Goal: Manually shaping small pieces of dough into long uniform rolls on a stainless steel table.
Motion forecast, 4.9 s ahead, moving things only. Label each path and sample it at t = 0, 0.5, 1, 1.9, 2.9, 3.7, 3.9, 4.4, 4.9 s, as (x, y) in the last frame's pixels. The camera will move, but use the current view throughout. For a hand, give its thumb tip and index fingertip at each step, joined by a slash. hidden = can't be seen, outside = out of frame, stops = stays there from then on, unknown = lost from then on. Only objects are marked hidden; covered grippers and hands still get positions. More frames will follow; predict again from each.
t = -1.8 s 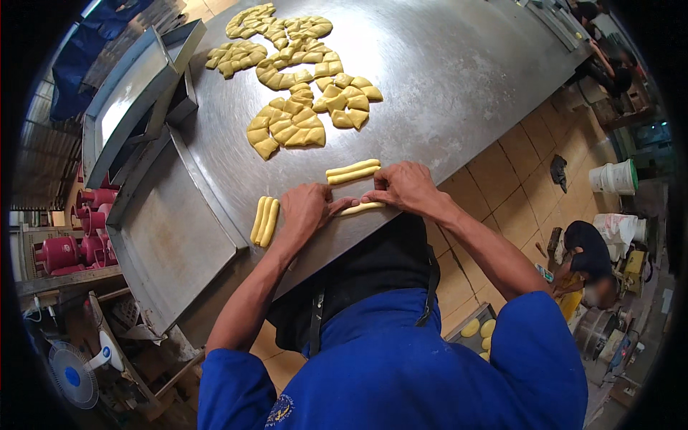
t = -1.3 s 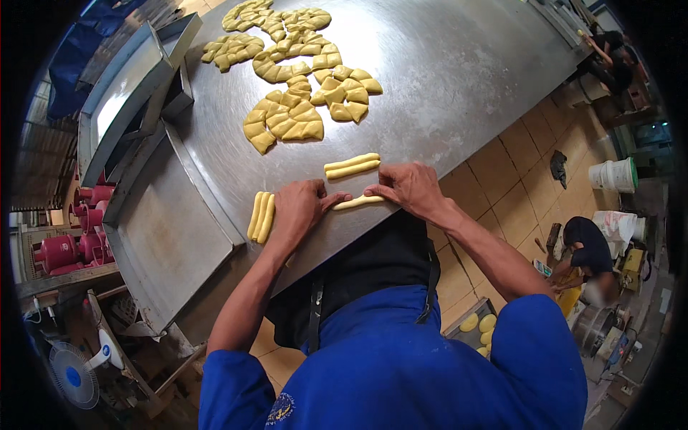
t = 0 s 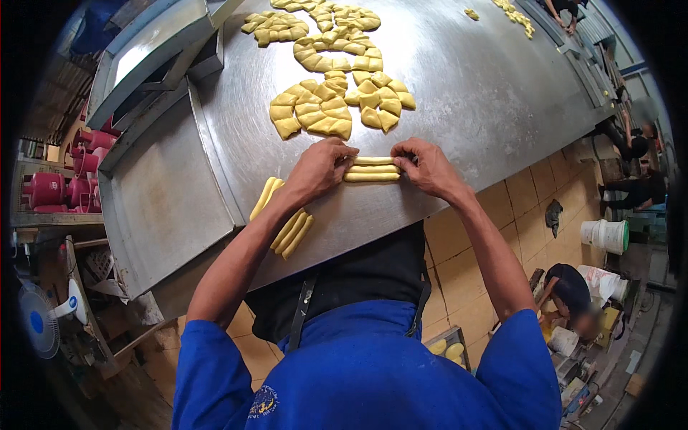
pair of yellow dough rolls: (372, 173) (374, 171) (369, 169) (274, 193) (270, 200) stops
yellow dough roll: (373, 161) (375, 160) (370, 157) (269, 185) (261, 198) stops
yellow dough piece: (342, 129) (342, 129) (342, 129) (332, 126) (366, 170) (370, 188) (371, 188) stops
left hand: (348, 161)/(355, 151) (357, 183)/(361, 147) (362, 185)/(361, 158) (290, 195)/(271, 180) (362, 173)/(364, 163) (370, 187)/(365, 184) (363, 188)/(345, 178) (360, 188)/(341, 181) (371, 192)/(339, 183)
right hand: (398, 159)/(395, 155) (404, 177)/(397, 153) (388, 158)/(389, 148) (328, 140)/(333, 130) (368, 182)/(373, 163) (375, 188)/(378, 187) (378, 187)/(397, 177) stops

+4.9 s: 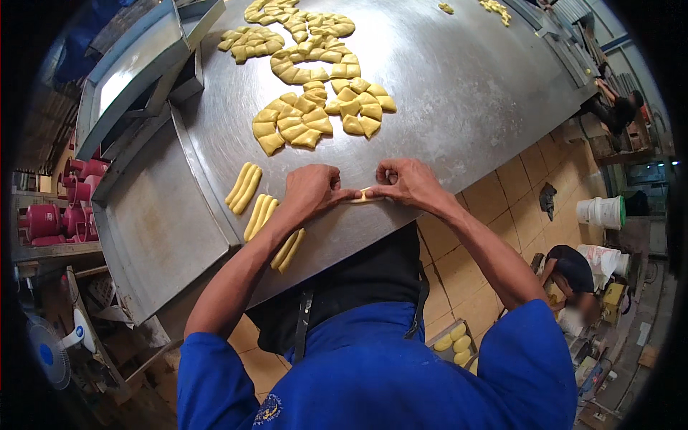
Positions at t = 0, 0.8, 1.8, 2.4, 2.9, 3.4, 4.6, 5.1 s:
yellow dough piece: (370, 127) (370, 127) (370, 127) (372, 124) (381, 188) (360, 236) (360, 222) (363, 220)
left hand: (361, 200)/(329, 195) (357, 192)/(327, 189) (352, 186)/(322, 184) (337, 168)/(324, 170) (366, 184)/(375, 177) (364, 240)/(364, 231) (357, 222)/(322, 217) (357, 221)/(321, 217)
right hand: (370, 198)/(388, 186) (366, 186)/(384, 178) (363, 185)/(388, 177) (367, 130)/(378, 131) (384, 199)/(388, 184) (371, 239)/(364, 234) (367, 219)/(389, 213) (366, 216)/(386, 212)

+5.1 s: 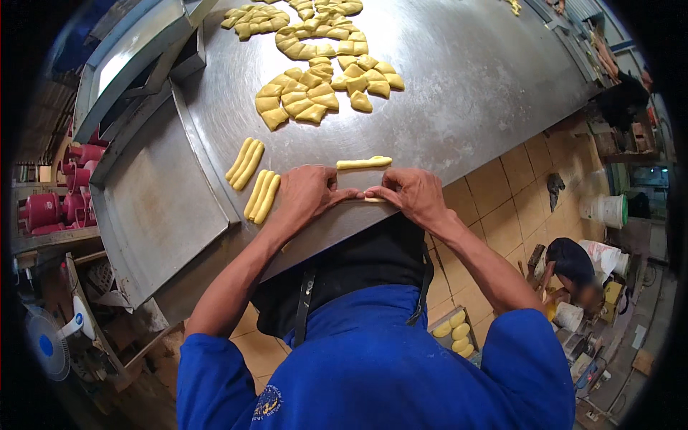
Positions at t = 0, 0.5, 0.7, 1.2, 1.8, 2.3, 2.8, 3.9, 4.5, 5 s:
yellow dough piece: (367, 199) (363, 196) (362, 196) (356, 191) (362, 173) (360, 184) stops
yellow dough piece: (361, 102) (361, 102) (361, 102) (361, 102) (361, 102) (361, 102) (360, 102) (362, 166) (364, 164) (368, 159)
left hand: (360, 199)/(324, 195) (359, 194)/(319, 192) (357, 193)/(320, 189) (349, 186)/(314, 185) (335, 178)/(342, 160) (340, 201)/(341, 183) (363, 186)/(361, 156) (366, 168)/(363, 170) (354, 162)/(332, 160) (363, 161)/(329, 158)
right hand: (370, 195)/(390, 192) (368, 188)/(391, 188) (367, 188)/(389, 186) (369, 185)/(394, 184) (391, 176)/(391, 170) (384, 201)/(382, 183) (361, 101)/(374, 106) (372, 166)/(373, 162) (377, 158)/(399, 151) (372, 153)/(393, 148)

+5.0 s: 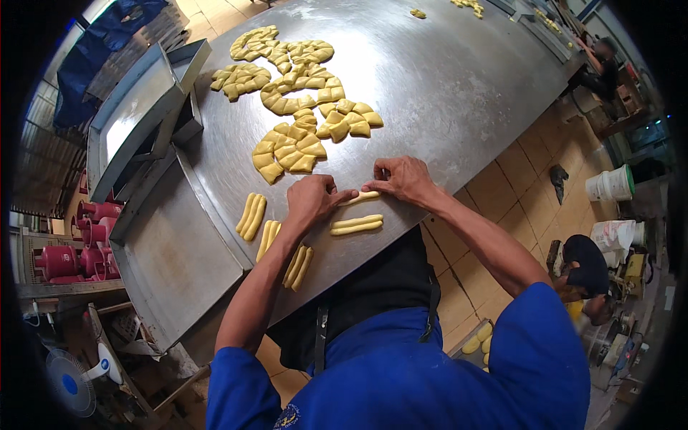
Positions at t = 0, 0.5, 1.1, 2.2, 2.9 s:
yellow dough piece: (360, 197) (356, 198) (355, 194) (356, 199) (354, 214)
left hand: (357, 198)/(328, 200) (352, 194)/(327, 199) (352, 191)/(324, 196) (335, 204)/(338, 191) (344, 237)/(342, 205)
right hand: (364, 190)/(384, 181) (360, 191)/(381, 181) (361, 186)/(382, 179) (382, 195)/(381, 189) (385, 223)/(378, 201)

